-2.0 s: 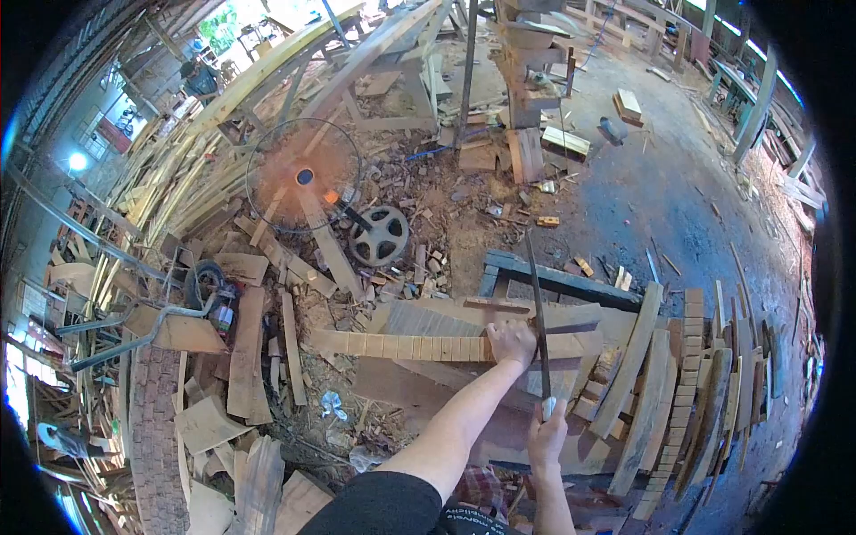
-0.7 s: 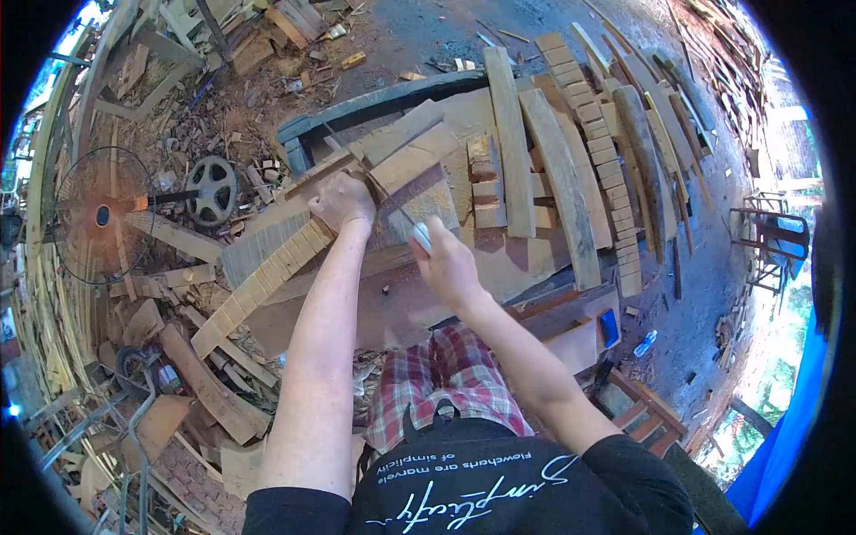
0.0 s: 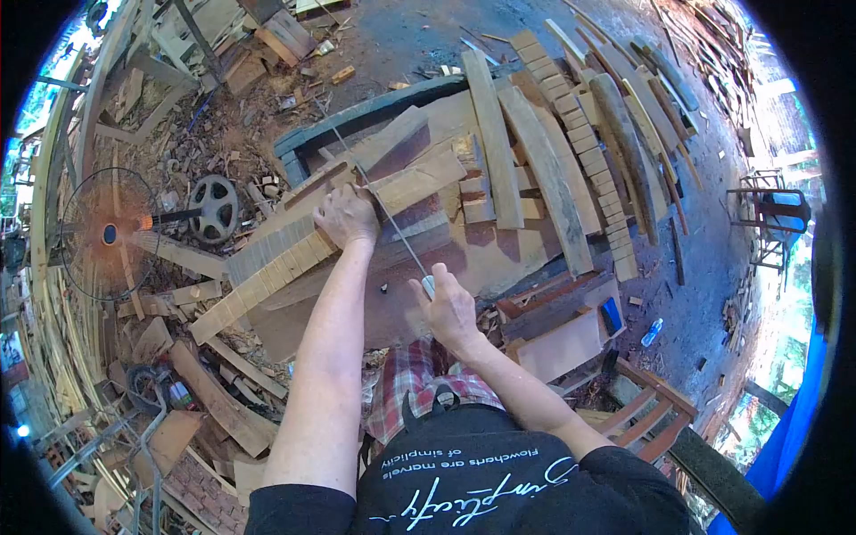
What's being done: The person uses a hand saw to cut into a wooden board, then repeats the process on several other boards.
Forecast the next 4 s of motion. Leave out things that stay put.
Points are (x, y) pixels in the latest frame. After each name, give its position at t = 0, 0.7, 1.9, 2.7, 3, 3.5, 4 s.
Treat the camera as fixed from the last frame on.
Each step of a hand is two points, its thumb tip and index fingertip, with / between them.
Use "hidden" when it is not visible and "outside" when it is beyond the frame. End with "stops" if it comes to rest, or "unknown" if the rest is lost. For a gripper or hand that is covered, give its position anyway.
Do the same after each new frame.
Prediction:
hand saw with white handle: (387, 217) (395, 226) (392, 222) (464, 303) (500, 291) (483, 265) (443, 227)
curved wooden board with saw cuts: (322, 241) (322, 241) (318, 243) (320, 241) (317, 244) (322, 267) (317, 250)
left hand: (357, 189)/(354, 193) (355, 187)/(353, 191) (352, 186)/(349, 192) (352, 183)/(352, 184) (362, 197)/(354, 187) (388, 233)/(387, 226) (394, 224)/(381, 198)
right hand: (417, 285)/(434, 277) (429, 303)/(445, 299) (413, 267)/(429, 260) (508, 402)/(517, 395) (527, 400)/(539, 403) (516, 371)/(525, 373) (480, 323)/(493, 327)

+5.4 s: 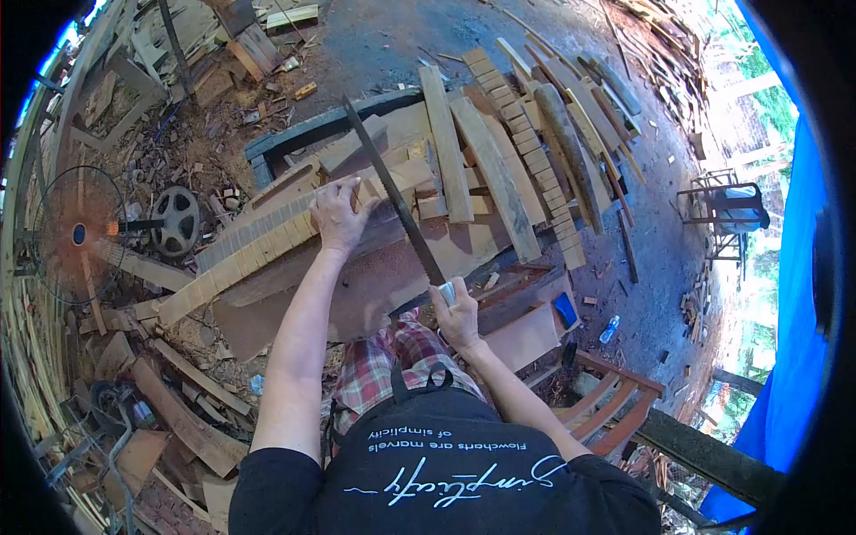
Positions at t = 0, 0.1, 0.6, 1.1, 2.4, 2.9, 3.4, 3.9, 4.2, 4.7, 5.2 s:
hand saw with white handle: (400, 205) (392, 201) (370, 210) (370, 217) (371, 217) (375, 223) (366, 209) (352, 183) (368, 210) (364, 205) (345, 174)
left hand: (373, 198)/(356, 183) (357, 186)/(343, 177) (336, 180)/(329, 187) (333, 181)/(328, 189) (332, 182)/(329, 188) (331, 184)/(327, 188) (333, 183)/(327, 187) (333, 183)/(326, 186) (330, 180)/(324, 181) stops
right hand: (433, 289)/(446, 292) (426, 284)/(440, 287) (406, 293)/(419, 293) (408, 308)/(423, 305) (404, 310)/(416, 309) (411, 321)/(423, 319) (400, 295)/(414, 292) (387, 263)/(401, 259) (409, 297)/(425, 294) (397, 283)/(412, 279) (381, 251)/(395, 248)

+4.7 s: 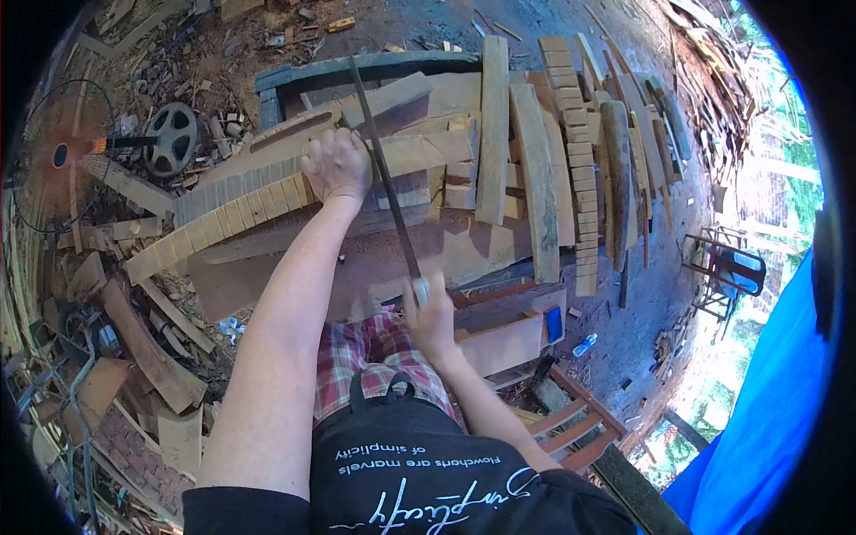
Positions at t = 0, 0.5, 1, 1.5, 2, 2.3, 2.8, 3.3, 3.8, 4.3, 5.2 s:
hand saw with white handle: (387, 181) (374, 139) (375, 138) (389, 183) (394, 200) (375, 142) (380, 155) (390, 189) (392, 192) stops
right hand: (405, 284)/(422, 282) (396, 243)/(413, 243) (394, 239)/(411, 237) (410, 296)/(426, 289) (412, 311)/(426, 308) (398, 247)/(415, 249) (403, 268)/(418, 263) (411, 303)/(426, 299) (412, 300)/(429, 298) (411, 311)/(426, 306) (411, 314)/(422, 308)

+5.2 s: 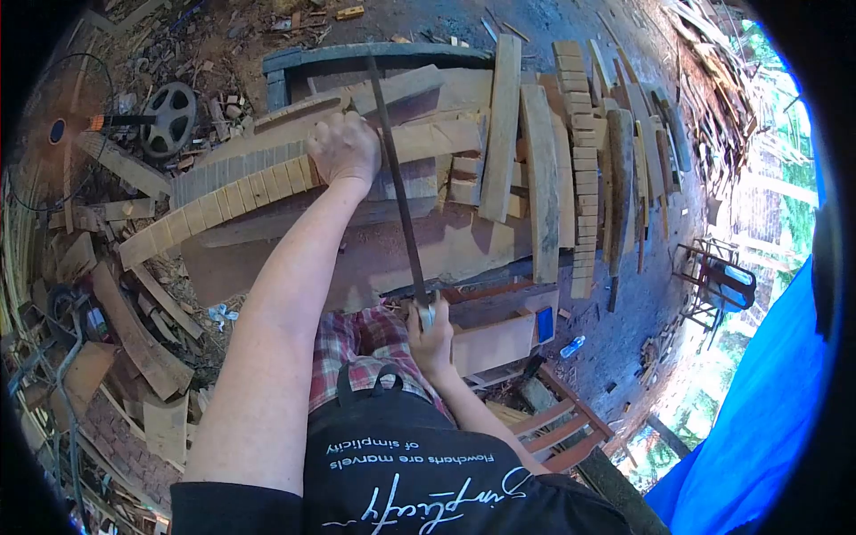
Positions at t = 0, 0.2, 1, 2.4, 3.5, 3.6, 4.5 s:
hand saw with white handle: (399, 187) (380, 114) (488, 272) (450, 187) (515, 194) (523, 200) (444, 164)
left hand: (360, 125)/(355, 128) (359, 125)/(353, 125) (395, 172)/(373, 151) (312, 188)/(291, 146) (368, 158)/(356, 121) (359, 152)/(360, 122) (305, 210)/(271, 171)
right hand: (412, 308)/(422, 301) (395, 224)/(410, 218) (475, 382)/(483, 387) (464, 301)/(474, 294) (519, 302)/(521, 297) (523, 309)/(523, 305) (474, 283)/(479, 275)

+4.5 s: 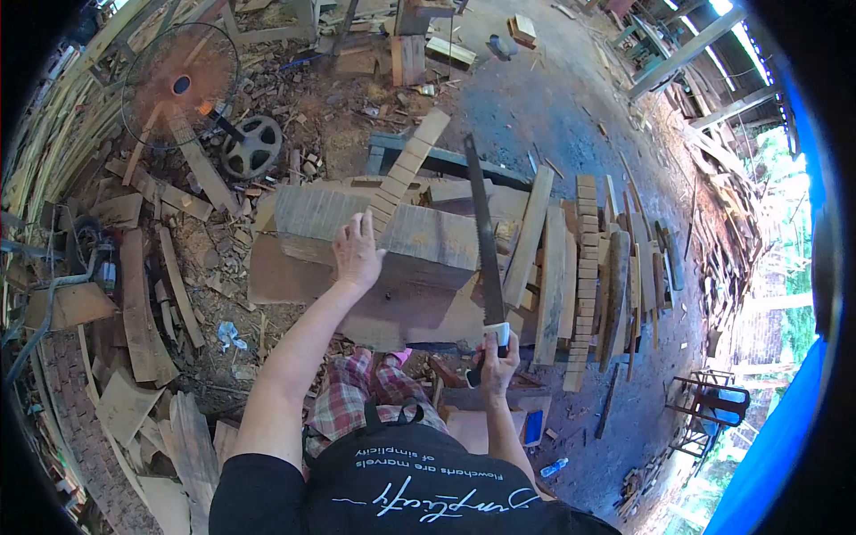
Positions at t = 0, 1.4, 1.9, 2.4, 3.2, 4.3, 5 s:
hand saw with white handle: (487, 243) (457, 234) (450, 246) (452, 237) (456, 226) (455, 229) (455, 237)
curved wooden board with saw cuts: (377, 217) (380, 219) (384, 221) (384, 224) (389, 220) (388, 222) (396, 219)
left hand: (379, 250)/(368, 211) (442, 203)/(433, 204) (436, 205)/(424, 213) (431, 203)/(425, 208) (431, 233)/(429, 205) (427, 225)/(421, 216) (432, 223)/(423, 216)
right hand: (491, 334)/(495, 331) (449, 313)/(463, 304) (443, 323)/(456, 320) (445, 306)/(458, 309) (448, 284)/(463, 285) (445, 290)/(463, 283) (446, 309)/(465, 301)

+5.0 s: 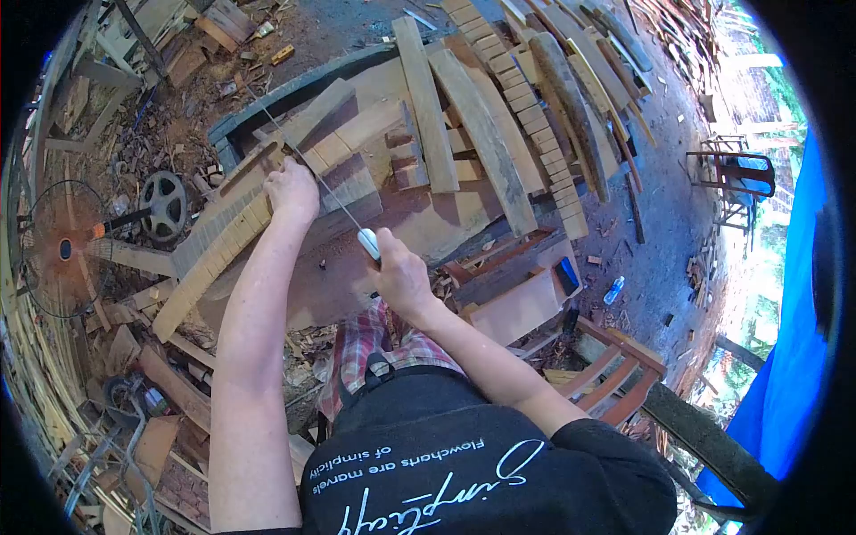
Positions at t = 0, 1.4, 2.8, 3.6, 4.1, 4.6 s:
hand saw with white handle: (321, 182) (304, 153) (329, 188) (334, 190) (319, 176) (304, 152)
right hand: (365, 258)/(378, 238) (354, 236)/(365, 217) (376, 269)/(390, 251) (389, 272)/(399, 252) (369, 262)/(380, 238) (353, 227)/(359, 202)

